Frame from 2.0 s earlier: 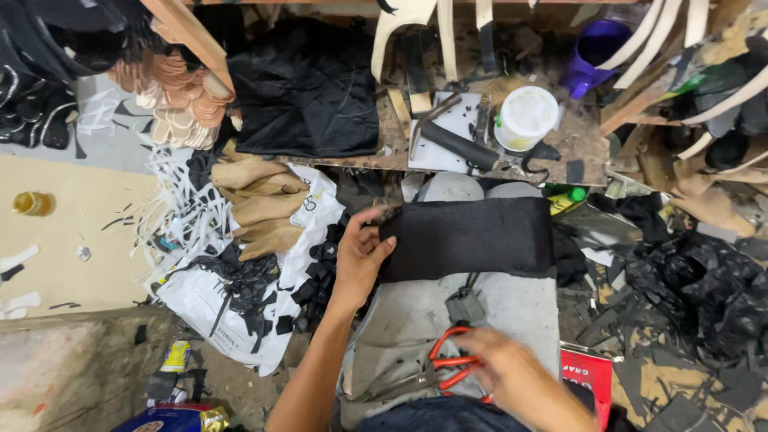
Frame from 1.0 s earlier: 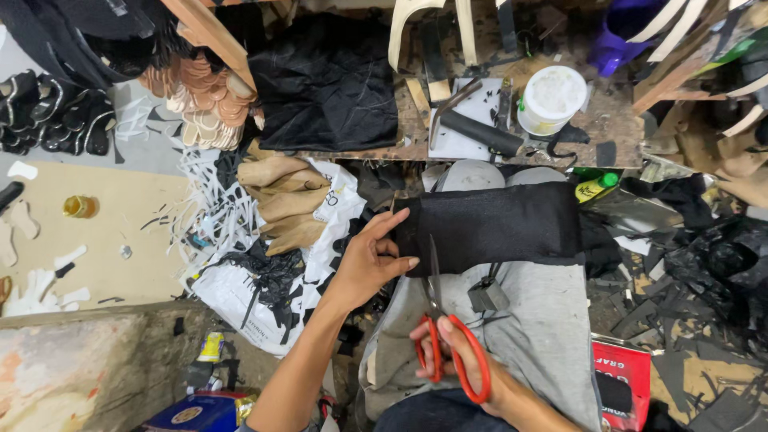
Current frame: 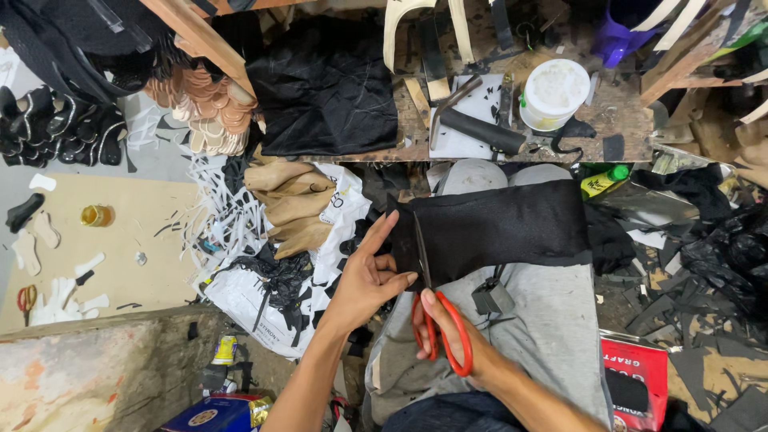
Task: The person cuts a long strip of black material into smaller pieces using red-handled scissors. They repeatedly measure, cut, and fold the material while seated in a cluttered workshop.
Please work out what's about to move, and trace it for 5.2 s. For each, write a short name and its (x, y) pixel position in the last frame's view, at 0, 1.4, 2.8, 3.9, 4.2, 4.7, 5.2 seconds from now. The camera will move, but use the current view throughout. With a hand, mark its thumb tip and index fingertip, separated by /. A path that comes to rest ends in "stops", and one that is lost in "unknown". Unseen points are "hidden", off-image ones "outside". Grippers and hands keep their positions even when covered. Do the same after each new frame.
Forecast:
red-handled scissors: (431, 295) (436, 256) hidden outside (695, 336) (720, 343) (761, 353)
long black fabric strip: (494, 228) (514, 200) outside (632, 331) (637, 295) (662, 287) (665, 282)
small black fabric offcut: (404, 240) (381, 247) hidden hidden hidden hidden hidden
left hand: (409, 282)/(395, 212) (380, 256)/(379, 232) outside (605, 397)/(564, 324) (613, 355)/(611, 286) (637, 248)/(612, 201) (621, 196)/(575, 141)
right hand: (432, 291)/(421, 326) (427, 267)/(448, 294) unknown

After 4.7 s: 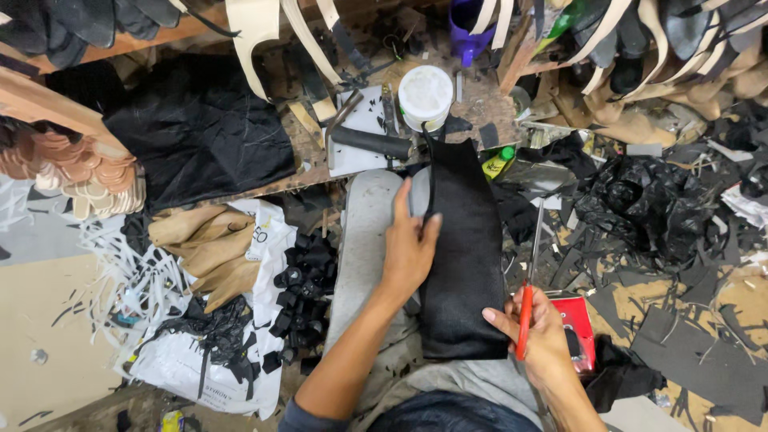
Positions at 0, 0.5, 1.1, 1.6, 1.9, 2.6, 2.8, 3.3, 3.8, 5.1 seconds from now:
red-handled scissors: (529, 288) (532, 293) (455, 317) (541, 345) (583, 331) (567, 335) (634, 319) (638, 306) (638, 293) (715, 219)
long black fabric strip: (462, 252) (420, 253) (369, 283) (415, 325) (435, 309) (431, 301) (452, 293) (444, 300) (474, 272) (484, 267)
left hand: (437, 220)/(405, 181) (361, 180)/(302, 136) (380, 267)/(340, 233) (353, 237)/(327, 205) (343, 222)/(334, 194) (404, 263)/(406, 221) (392, 270)/(393, 241) (541, 339)/(559, 238) (535, 273)/(514, 235) (382, 301)/(391, 281)
right hand: (489, 317)/(514, 303) (481, 340)/(512, 316) (418, 362)/(447, 339) (504, 393)/(529, 366) (544, 375)/(563, 355) (519, 367)/(548, 356) (571, 346)/(603, 336) (563, 340)/(607, 313) (559, 303)/(615, 284) (637, 227)/(671, 222)

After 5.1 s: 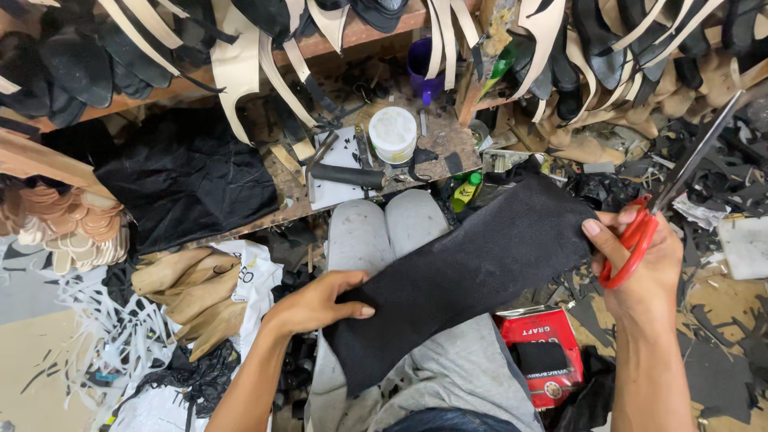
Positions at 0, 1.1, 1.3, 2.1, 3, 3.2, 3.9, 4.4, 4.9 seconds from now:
red-handled scissors: (652, 210) (474, 262) (450, 275) (493, 244) (381, 280) (392, 285) (383, 297) (369, 297) (365, 263)
long black fabric strip: (462, 274) (387, 291) (333, 294) (353, 258) (343, 252) (333, 256) (327, 256) stops
small grey heel block: hidden hidden hidden (430, 268) (334, 303) (334, 303) (315, 319) (306, 312) (308, 279)
left hand: (372, 315)/(379, 295) (364, 330)/(344, 249) (295, 317)/(285, 254) (361, 300)/(317, 252) (340, 307)/(344, 289) (320, 313)/(297, 284) (262, 307)/(258, 291) (283, 288)/(282, 292) (284, 292)/(285, 291)
right hand: (590, 224)/(617, 217) (450, 272)/(448, 277) (433, 301)/(441, 290) (452, 286)/(473, 256) (367, 317)/(377, 291) (370, 317)/(383, 292) (359, 333)/(371, 303) (349, 331)/(359, 297) (347, 297)/(356, 270)

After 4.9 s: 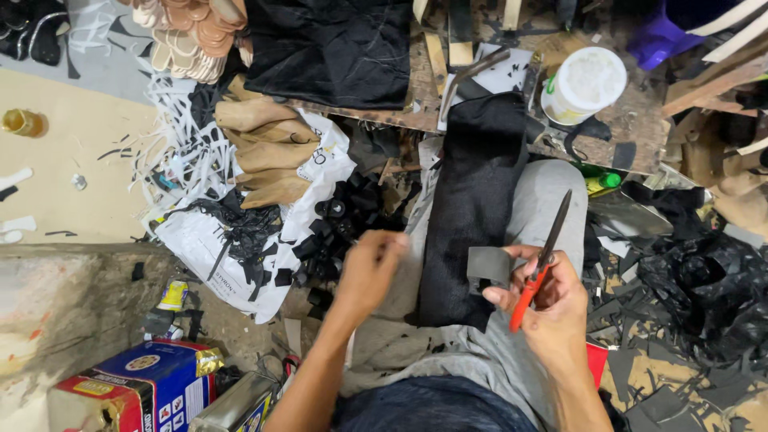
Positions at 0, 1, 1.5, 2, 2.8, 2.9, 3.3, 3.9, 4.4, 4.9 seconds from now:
red-handled scissors: (540, 269) (520, 275) (521, 270) (522, 280) (512, 280) (507, 280) (563, 279) (547, 379) (565, 371) (557, 361)
long black fabric strip: (472, 210) (475, 213) (476, 216) (477, 217) (472, 215) (470, 214) (462, 238) (549, 218) (577, 241) (564, 234)
small grey heel block: (488, 268) (471, 266) (463, 272) (467, 274) (467, 280) (461, 281) (436, 278) (498, 203) (520, 230) (507, 228)
left hand: (404, 241)/(398, 236) (437, 270)/(456, 263) (435, 271)/(452, 262) (436, 270)/(456, 258) (440, 274)/(452, 258) (457, 293)/(456, 267) (436, 282)/(443, 255) (509, 228)/(511, 162) (538, 263)/(537, 191) (524, 260)/(520, 188)
right hand: (489, 294)/(523, 271) (461, 294)/(506, 277) (470, 301)/(509, 275) (472, 301)/(510, 278) (465, 302)/(498, 279) (466, 300)/(497, 278) (523, 287)/(543, 282) (544, 409)/(522, 369) (554, 388)/(531, 347) (547, 380)/(529, 346)

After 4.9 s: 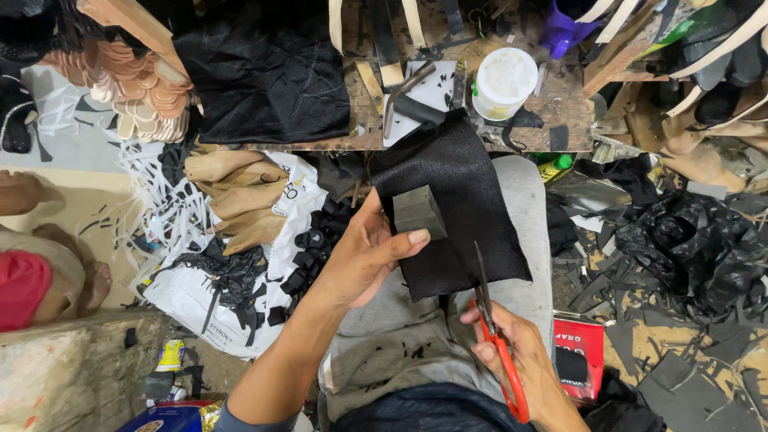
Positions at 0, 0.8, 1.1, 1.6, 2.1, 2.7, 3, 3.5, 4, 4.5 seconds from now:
red-handled scissors: (490, 329) (483, 307) (485, 309) (485, 307) (484, 312) (494, 296) (503, 305) (494, 320) (489, 312) (476, 303)
long black fabric strip: (460, 210) (454, 210) (451, 209) (455, 215) (444, 203) (450, 191) (450, 191) (441, 202) stops
small grey heel block: (419, 215) (425, 222) (423, 225) (432, 242) (426, 237) (387, 285) (444, 332) hidden hidden hidden
left hand: (419, 239)/(413, 177) (427, 247)/(423, 189) (423, 249)/(418, 193) (434, 265)/(429, 198) (425, 252)/(397, 193) (408, 287)/(407, 259) (419, 281)/(402, 236) (447, 240)/(428, 150) (453, 249)/(419, 150) (459, 265)/(421, 162)
right hand: (476, 347)/(470, 322) (468, 326)/(472, 324) (468, 331)/(473, 334) (473, 318)/(469, 311) (470, 328)/(470, 338) (489, 310)/(487, 330) (498, 322)/(497, 336) (476, 344)/(488, 344) (474, 333)/(475, 340) (464, 324)/(463, 328)

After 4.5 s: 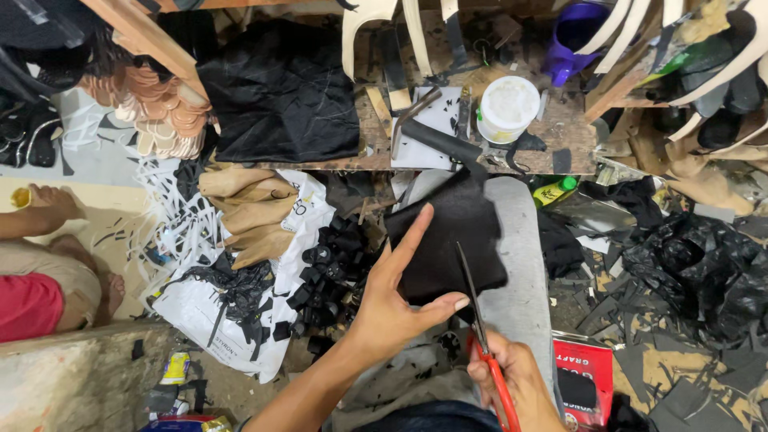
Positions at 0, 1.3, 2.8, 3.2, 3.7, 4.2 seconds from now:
red-handled scissors: (482, 338) (476, 335) (471, 342) (468, 335) (474, 330) (471, 314)
long black fabric strip: (446, 240) (438, 244) (428, 239) (432, 252) (444, 264) (437, 269)
left hand: (465, 306)/(428, 207) (454, 313)/(415, 212) (423, 268)/(394, 187) (432, 298)/(395, 208) (439, 298)/(418, 222) (439, 289)/(419, 219)
right hand: (470, 361)/(469, 363) (468, 358)/(457, 356) (454, 363)/(445, 339) (455, 364)/(455, 365) (462, 349)/(453, 328) (451, 322)/(449, 302)

